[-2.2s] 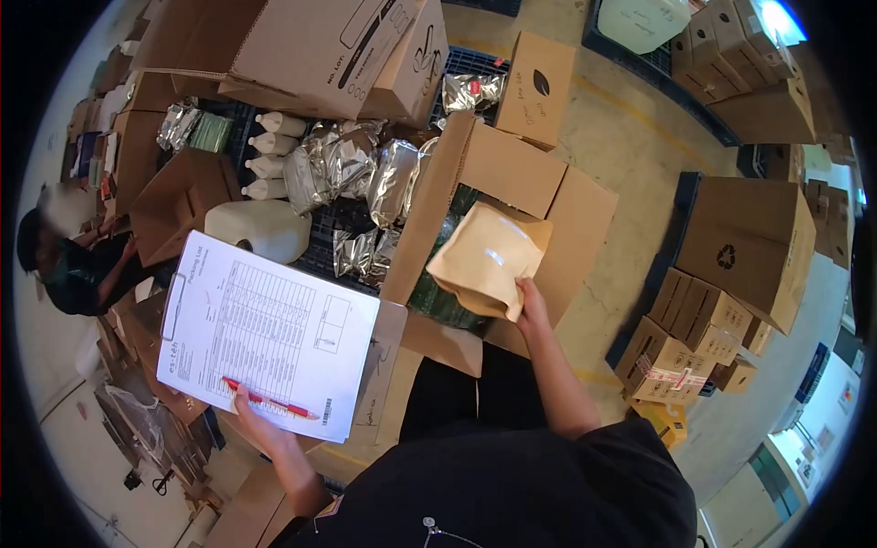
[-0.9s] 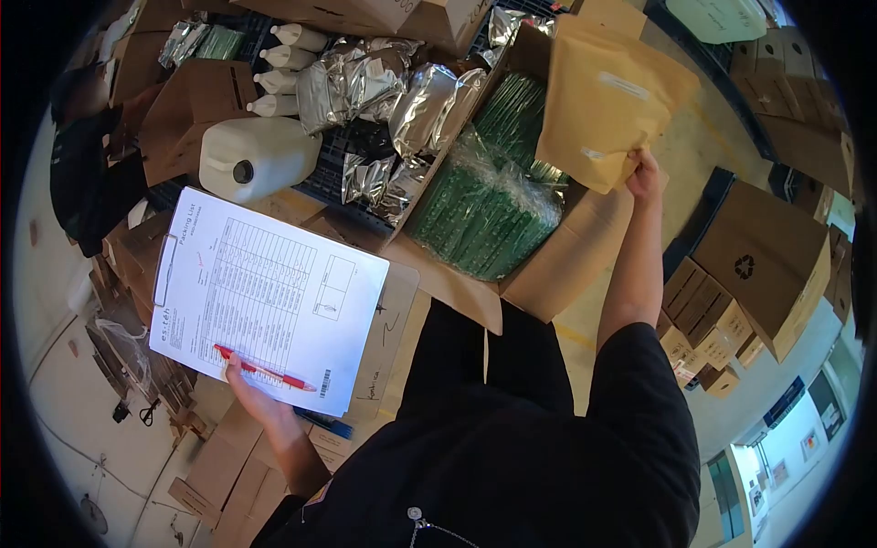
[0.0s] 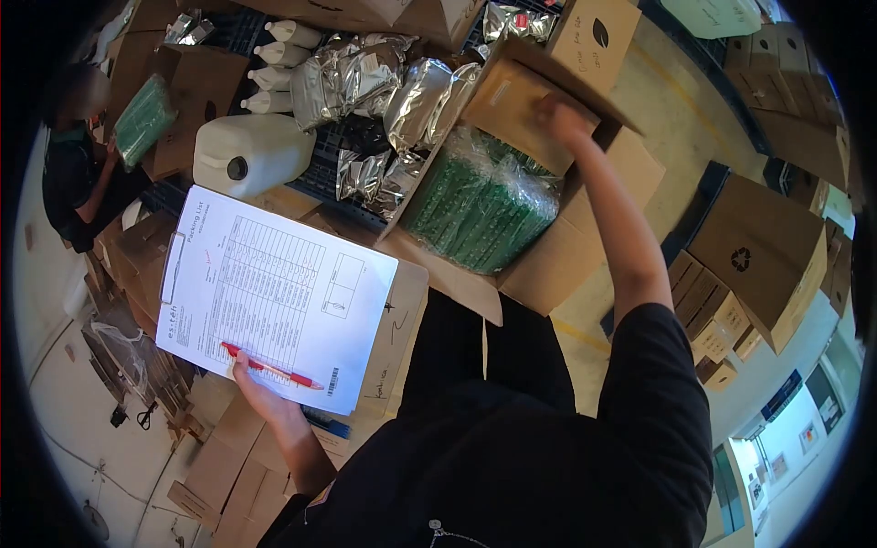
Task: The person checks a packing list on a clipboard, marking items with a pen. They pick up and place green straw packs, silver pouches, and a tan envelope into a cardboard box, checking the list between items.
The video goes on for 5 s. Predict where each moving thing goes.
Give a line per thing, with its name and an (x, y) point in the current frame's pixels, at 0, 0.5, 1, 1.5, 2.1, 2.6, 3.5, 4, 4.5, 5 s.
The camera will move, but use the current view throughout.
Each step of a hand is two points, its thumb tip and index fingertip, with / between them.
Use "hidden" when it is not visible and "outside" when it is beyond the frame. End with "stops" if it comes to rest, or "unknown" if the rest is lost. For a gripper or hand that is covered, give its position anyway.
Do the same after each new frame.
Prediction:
clipboard with packing list: (281, 301) (284, 301) (288, 300) (293, 298) (287, 314) (290, 316) (288, 320) (270, 334) (258, 340) (253, 346)
red pen: (271, 367) (274, 367) (277, 365) (280, 363) (274, 373) (276, 375) (277, 377) (265, 387) (256, 389) (256, 396)
green straw pack: (507, 219) (506, 206) (545, 131) (539, 131) (529, 129) (529, 129) (514, 129) (501, 149) stops
green straw pack: (444, 196) (444, 196) (444, 196) (444, 196) (445, 198) (460, 216) (436, 224) stops
cardboard packing box: (513, 181) (513, 181) (513, 181) (513, 181) (513, 181) (513, 181) (513, 181) (495, 188) (470, 202) (496, 179)
right hand: (534, 123)/(541, 113) (534, 166)/(533, 167) (536, 125)/(560, 90) (520, 146)/(533, 86) (457, 196)/(480, 186) (480, 177)/(481, 157) (505, 138)/(521, 105) (531, 122)/(546, 92) (439, 288)/(440, 281) (533, 249)/(561, 240)

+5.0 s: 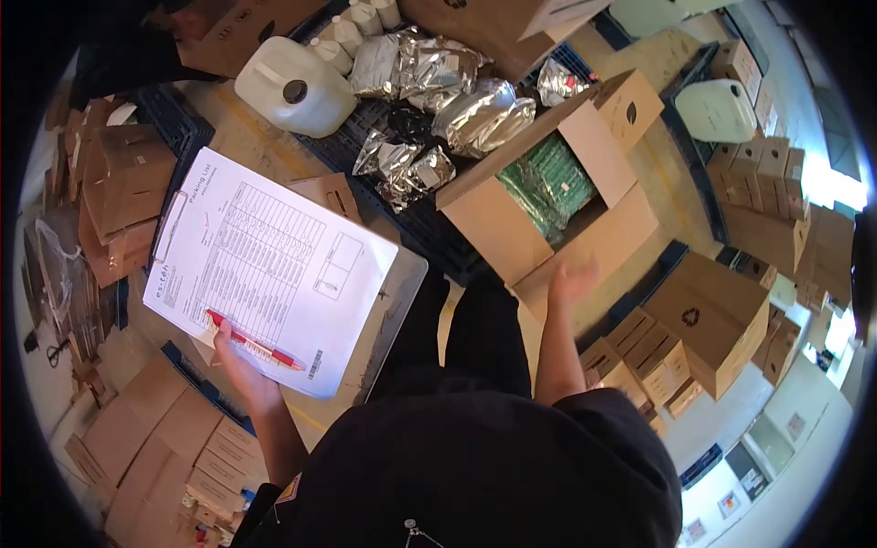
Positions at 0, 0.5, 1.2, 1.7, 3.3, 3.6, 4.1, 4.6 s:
clipboard with packing list: (275, 274) (286, 282) (270, 285) (269, 285) (203, 364) (200, 351) (249, 285) (280, 255)
red pen: (256, 342) (267, 346) (258, 342) (259, 342) hidden (219, 387) (240, 356) (266, 327)
cardboard packing box: (548, 195) (522, 161) (513, 162) (549, 204) stops
silver foil pouch: (419, 175) (419, 175) (419, 175) (419, 175) (407, 194) (400, 253) (585, 254) (543, 216)
left hand: (221, 326)/(232, 303) (229, 329)/(240, 305) (228, 330)/(234, 312) (230, 329)/(238, 312) (206, 371)/(212, 376) (193, 370)/(197, 358) (207, 337)/(207, 309) (238, 297)/(231, 271)
right hand: (562, 260)/(584, 259) (474, 241)/(491, 220) (470, 197)/(479, 182) (524, 243)/(536, 223) (399, 196)/(423, 197) (410, 282)/(426, 230) (605, 233)/(583, 233) (567, 208)/(568, 210)

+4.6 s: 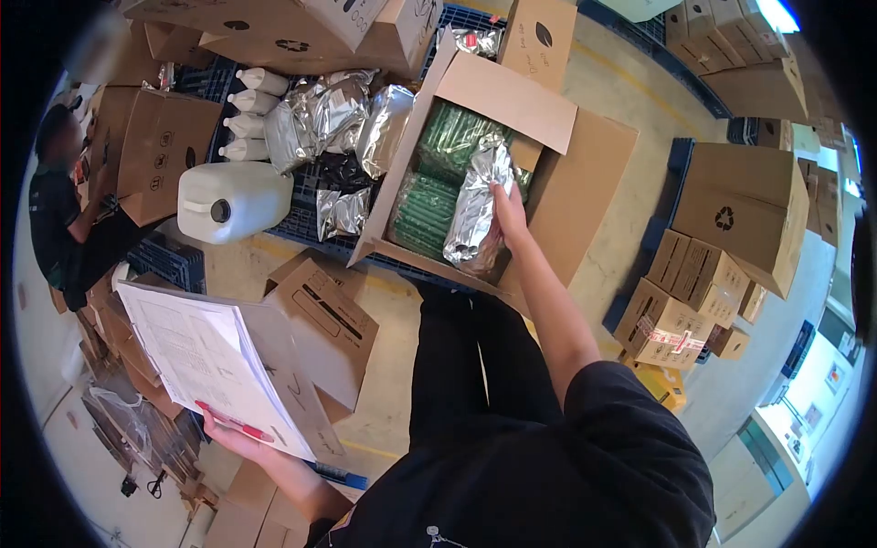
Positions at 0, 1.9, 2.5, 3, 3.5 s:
clipboard with packing list: (226, 370) (235, 336) (248, 347) (267, 372) (291, 410)
red pen: (236, 423) (230, 385) (245, 401) (268, 436) (295, 469)
silver foil pouch: (480, 203) (527, 175) (513, 182) stops
left hand: (202, 412)/(203, 392) (202, 364)/(209, 348) (210, 384)/(217, 362) (230, 425)/(231, 393) (259, 466)/(253, 431)
right hand: (494, 184)/(507, 181) (509, 134)/(524, 127) (496, 134)/(525, 98) (462, 317)/(447, 301) (560, 262)/(583, 244)

